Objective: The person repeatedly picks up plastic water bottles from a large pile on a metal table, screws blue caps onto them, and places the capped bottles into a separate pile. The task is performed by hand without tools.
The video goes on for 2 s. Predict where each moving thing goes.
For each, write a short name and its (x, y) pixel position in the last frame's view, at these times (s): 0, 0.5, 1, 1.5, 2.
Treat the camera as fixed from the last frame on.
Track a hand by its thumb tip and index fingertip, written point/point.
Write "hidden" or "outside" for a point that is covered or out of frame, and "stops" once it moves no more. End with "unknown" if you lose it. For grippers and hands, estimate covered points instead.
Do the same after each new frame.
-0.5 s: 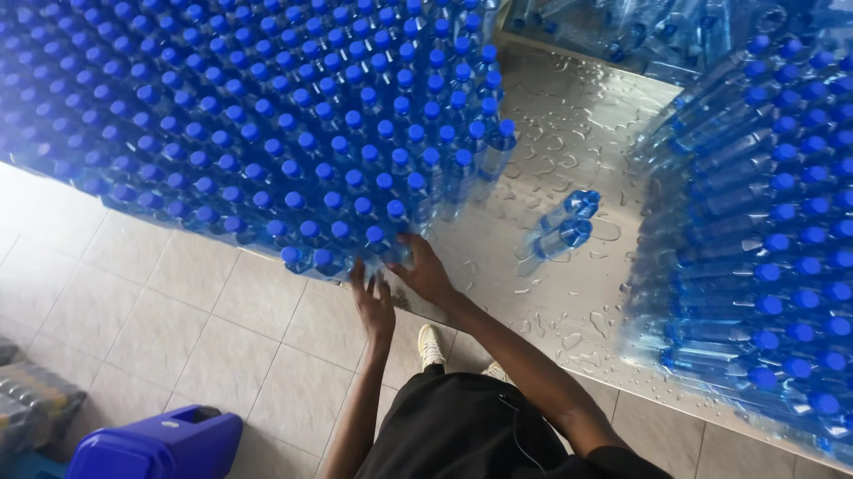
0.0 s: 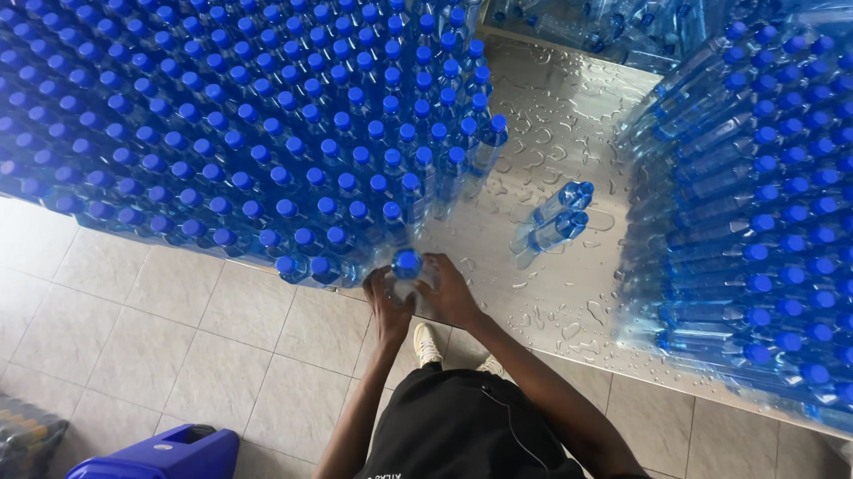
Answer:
clear blue plastic water bottle with blue cap: (405, 271) (463, 273) (530, 292) (572, 326) (558, 317)
left hand: (414, 295)/(385, 264) (474, 283)/(457, 251) (532, 319)/(536, 277) (570, 354)/(581, 314) (562, 321)/(586, 314)
right hand: (410, 280)/(423, 254) (487, 280)/(477, 258) (567, 306)/(570, 284) (613, 322)/(619, 325) (609, 331)/(615, 354)

